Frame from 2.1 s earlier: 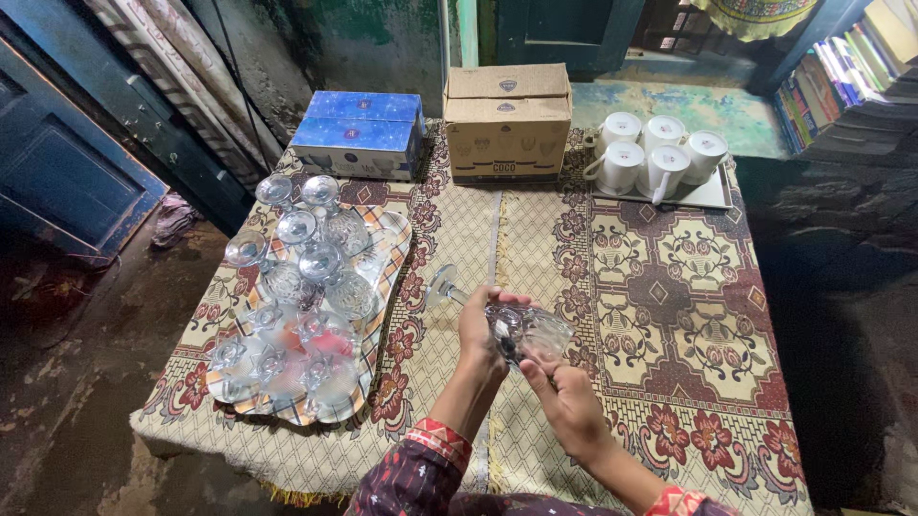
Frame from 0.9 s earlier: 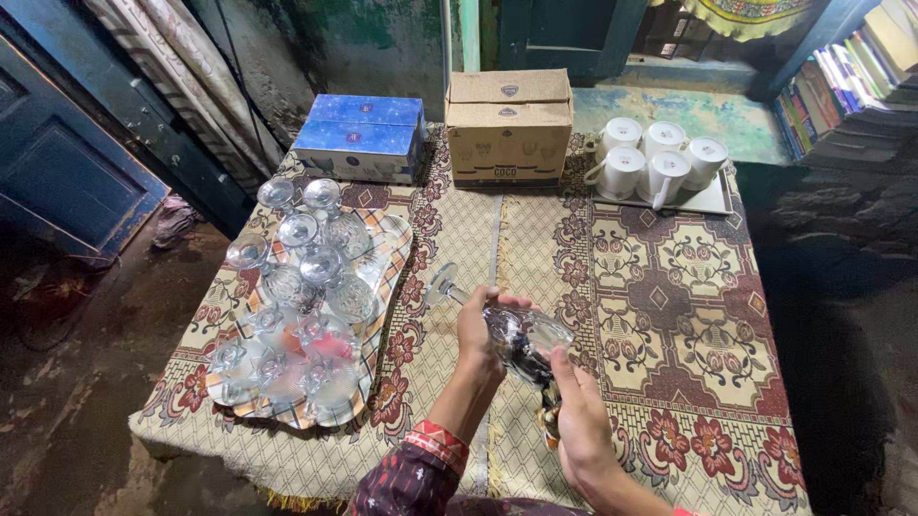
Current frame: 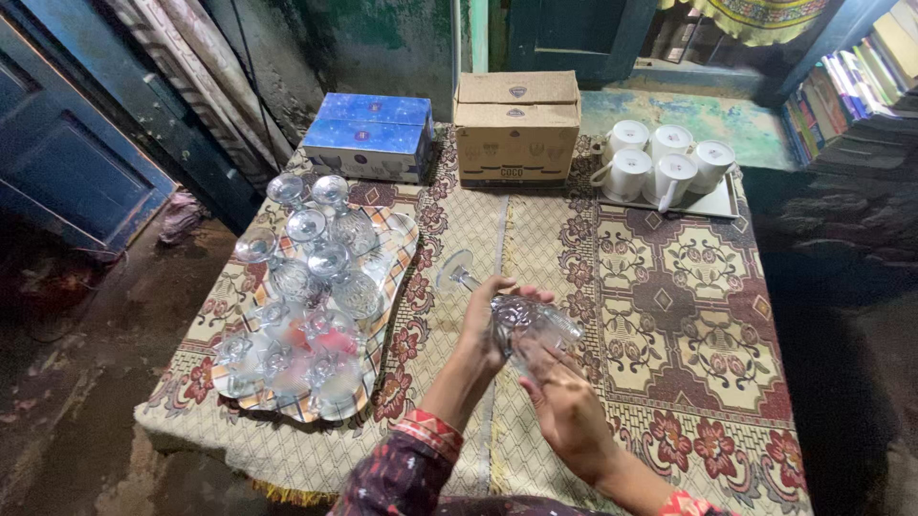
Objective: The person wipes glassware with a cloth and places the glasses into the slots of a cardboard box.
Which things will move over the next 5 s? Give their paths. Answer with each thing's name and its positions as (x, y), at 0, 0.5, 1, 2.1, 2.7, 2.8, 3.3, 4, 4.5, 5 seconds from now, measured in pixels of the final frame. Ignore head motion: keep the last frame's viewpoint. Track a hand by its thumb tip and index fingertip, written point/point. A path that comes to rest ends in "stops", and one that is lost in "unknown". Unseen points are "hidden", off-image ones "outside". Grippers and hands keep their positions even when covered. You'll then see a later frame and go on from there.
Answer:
clear cut-glass stemmed goblet: (519, 315) (513, 321) (519, 323) (522, 335) (529, 330) (526, 332) (531, 335) (532, 324) (532, 322) (546, 320)
dark patterned wiping cloth: (522, 341) (524, 354) (534, 361) (533, 352) (536, 343) (532, 344) (549, 355) (543, 345) (536, 344) (556, 348)
left hand: (511, 279)/(524, 289) (496, 282)/(509, 294) (506, 281)/(517, 294) (504, 287)/(511, 299) (518, 287)/(529, 296) (512, 285)/(528, 296) (517, 292)/(537, 303) (517, 279)/(534, 291) (512, 280)/(536, 291) (528, 279)/(553, 290)
right hand: (532, 375)/(524, 354) (543, 365)/(515, 363) (547, 375)/(540, 396) (535, 396)/(522, 364) (544, 394)/(532, 372) (536, 394)/(531, 354) (542, 385)/(529, 366) (543, 377)/(531, 366) (556, 358)/(548, 396) (576, 353)/(561, 387)

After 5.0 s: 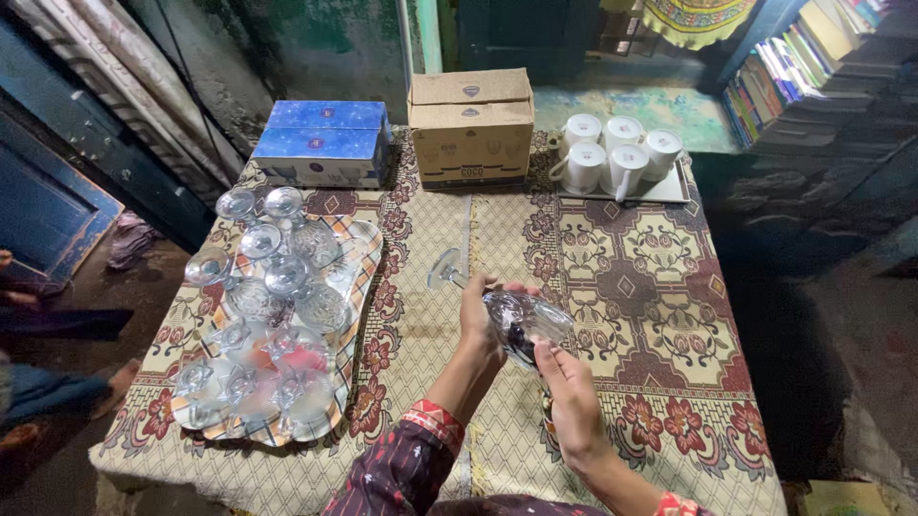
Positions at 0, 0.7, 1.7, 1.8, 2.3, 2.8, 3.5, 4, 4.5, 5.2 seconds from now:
clear cut-glass stemmed goblet: (512, 314) (513, 319) (504, 327) (502, 328) (503, 328) (500, 328) (486, 333) (492, 338) stops
dark patterned wiping cloth: (524, 341) (524, 343) (513, 339) (507, 344) (510, 342) (511, 364) (495, 363) (501, 367) (500, 350) (503, 364)
left hand: (491, 275)/(517, 284) (493, 280)/(518, 289) (495, 286)/(502, 294) (490, 283)/(497, 293) (487, 284)/(491, 291) (478, 285)/(501, 291) (466, 291)/(471, 305) (470, 295)/(479, 307) (474, 293)/(483, 301) (479, 297)/(486, 303)
right hand: (543, 345)/(532, 380) (547, 355)/(522, 370) (519, 388)/(511, 355) (510, 391)/(505, 356) (514, 379)/(506, 352) (513, 384)/(509, 365) (494, 390)/(500, 391) (494, 391)/(497, 391) (514, 393)/(499, 365) (508, 398)/(496, 356)

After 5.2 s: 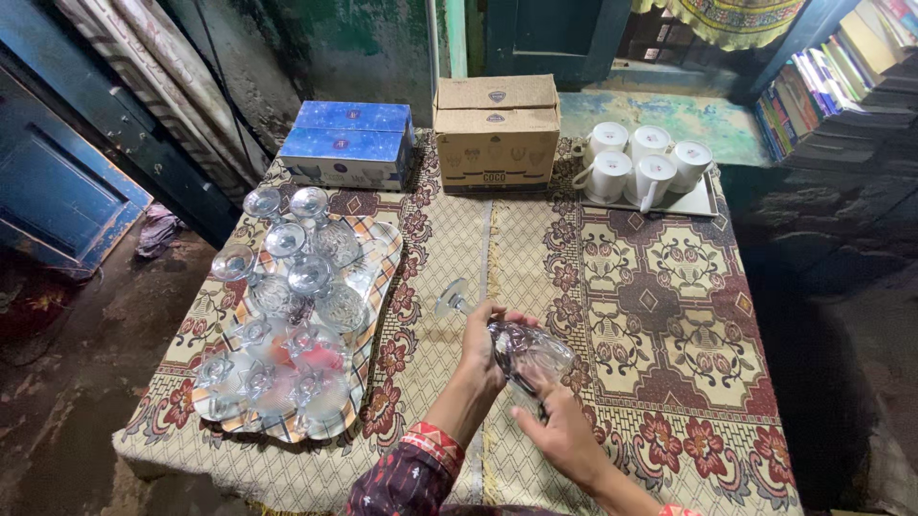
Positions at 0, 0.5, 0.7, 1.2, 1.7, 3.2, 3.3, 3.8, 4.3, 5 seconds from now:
clear cut-glass stemmed goblet: (516, 345) (520, 348) (517, 345) (516, 340) (517, 322) (446, 298) (443, 298) (431, 305) (454, 310) (467, 313)
dark patterned wiping cloth: (521, 374) (540, 364) (525, 358) (548, 364) (568, 338) (443, 240) (452, 253) (420, 269) (468, 300) (480, 307)
left hand: (499, 305)/(506, 311) (503, 302)/(510, 315) (497, 298)/(505, 314) (497, 296)/(522, 310) (490, 296)/(537, 345) (434, 228)/(428, 268) (416, 226)/(408, 265) (416, 234)/(413, 271) (419, 231)/(409, 271) (442, 237)/(430, 278)
right hand: (523, 409)/(514, 366) (537, 411)/(527, 372) (523, 410)/(519, 383) (541, 402)/(532, 368) (554, 345)/(546, 342) (438, 254)/(446, 209) (450, 255)/(466, 217) (419, 285)/(421, 230) (493, 269)/(474, 283) (510, 269)/(476, 285)

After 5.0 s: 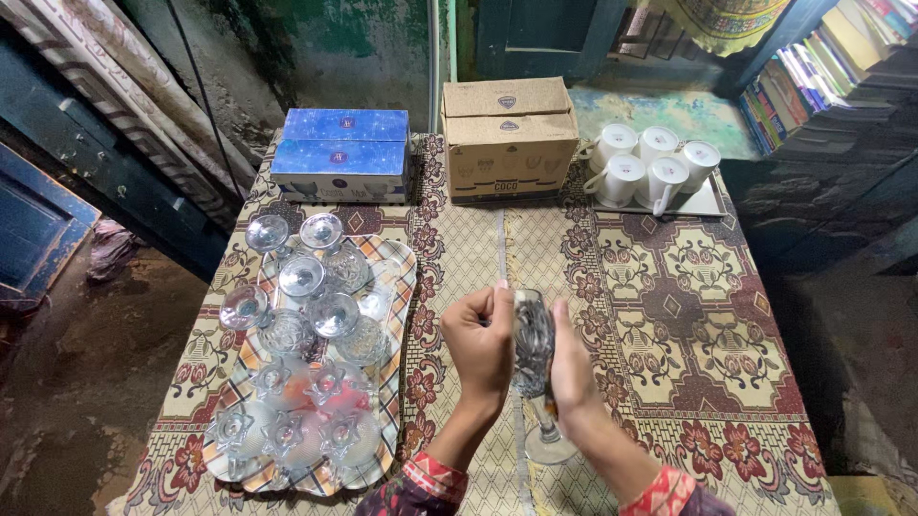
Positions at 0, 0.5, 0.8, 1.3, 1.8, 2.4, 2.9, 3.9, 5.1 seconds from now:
clear cut-glass stemmed goblet: (532, 364) (551, 366) (543, 365) (557, 375) (565, 377) (552, 363) (555, 368) stops
dark patterned wiping cloth: (536, 351) (554, 323) (550, 377) (567, 348) (571, 311) (562, 353) (570, 368) (564, 360) (561, 310)
left hand: (503, 285)/(494, 332) (527, 300)/(509, 343) (509, 288)/(497, 333) (532, 299)/(514, 342) (541, 302)/(523, 341) (526, 290)/(515, 331) (537, 287)/(522, 328) (536, 284)/(529, 330) (540, 291)/(531, 335)
right hand: (566, 308)/(530, 327) (582, 278)/(528, 290) (577, 328)/(537, 338) (583, 286)/(545, 314) (598, 293)/(547, 290) (589, 318)/(551, 321) (584, 307)/(548, 324) (580, 312)/(549, 333) (584, 277)/(538, 285)

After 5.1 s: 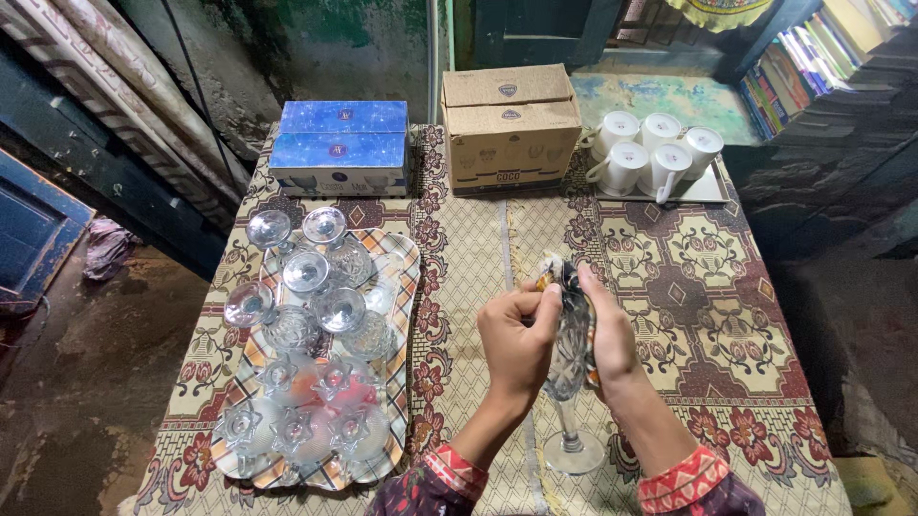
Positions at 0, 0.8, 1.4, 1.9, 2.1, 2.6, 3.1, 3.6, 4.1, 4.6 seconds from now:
clear cut-glass stemmed goblet: (567, 365) (549, 423) (552, 360) (569, 372) (558, 362) (575, 372) (557, 453) (565, 367) (566, 371) (556, 347)
dark patterned wiping cloth: (571, 304) (567, 337) (564, 361) (586, 347) (571, 358) (593, 351) (594, 307) (576, 362) (585, 330) (561, 352)
left hand: (551, 286)/(542, 330) (585, 288)/(573, 315) (531, 270)/(525, 318) (557, 291)/(541, 336) (538, 279)/(528, 319) (563, 295)/(557, 331) (611, 317)/(591, 339) (557, 277)/(548, 323) (562, 292)/(546, 338) (543, 271)/(543, 306)
right hand: (594, 270)/(547, 279) (591, 307)/(549, 318) (582, 318)/(552, 330) (578, 287)/(553, 301) (589, 321)/(558, 323) (596, 291)/(568, 304) (605, 306)/(561, 330) (602, 327)/(565, 335) (600, 277)/(561, 286) (587, 317)/(554, 331)

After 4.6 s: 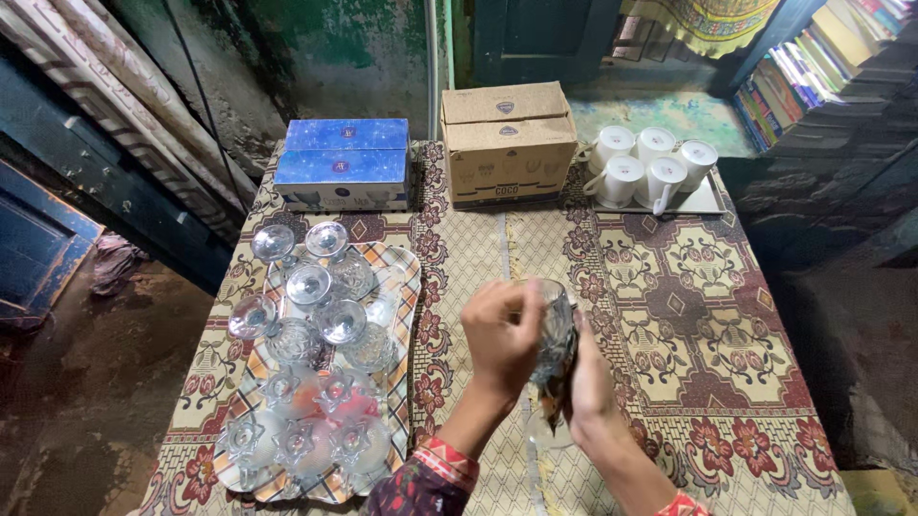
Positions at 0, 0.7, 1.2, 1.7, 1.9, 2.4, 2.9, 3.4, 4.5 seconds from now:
clear cut-glass stemmed goblet: (552, 355) (560, 367) (558, 374) (556, 373) (556, 378) (560, 376) (561, 376) (551, 362) (630, 390)
dark patterned wiping cloth: (558, 361) (582, 332) (575, 374) (566, 348) (569, 375) (569, 337) (562, 406) (542, 400) (615, 439)
left hand: (537, 279)/(537, 314) (550, 289)/(545, 334) (540, 291)/(524, 342) (552, 302)/(531, 344) (546, 302)/(538, 341) (552, 303)/(532, 343) (550, 297)/(532, 338) (543, 290)/(528, 334) (634, 299)/(609, 341)
right hand: (583, 326)/(551, 341) (589, 277)/(552, 285) (595, 328)/(556, 325) (605, 313)/(570, 304) (593, 296)/(551, 314) (609, 302)/(556, 297) (600, 333)/(551, 333) (517, 413)/(525, 389) (594, 437)/(605, 437)

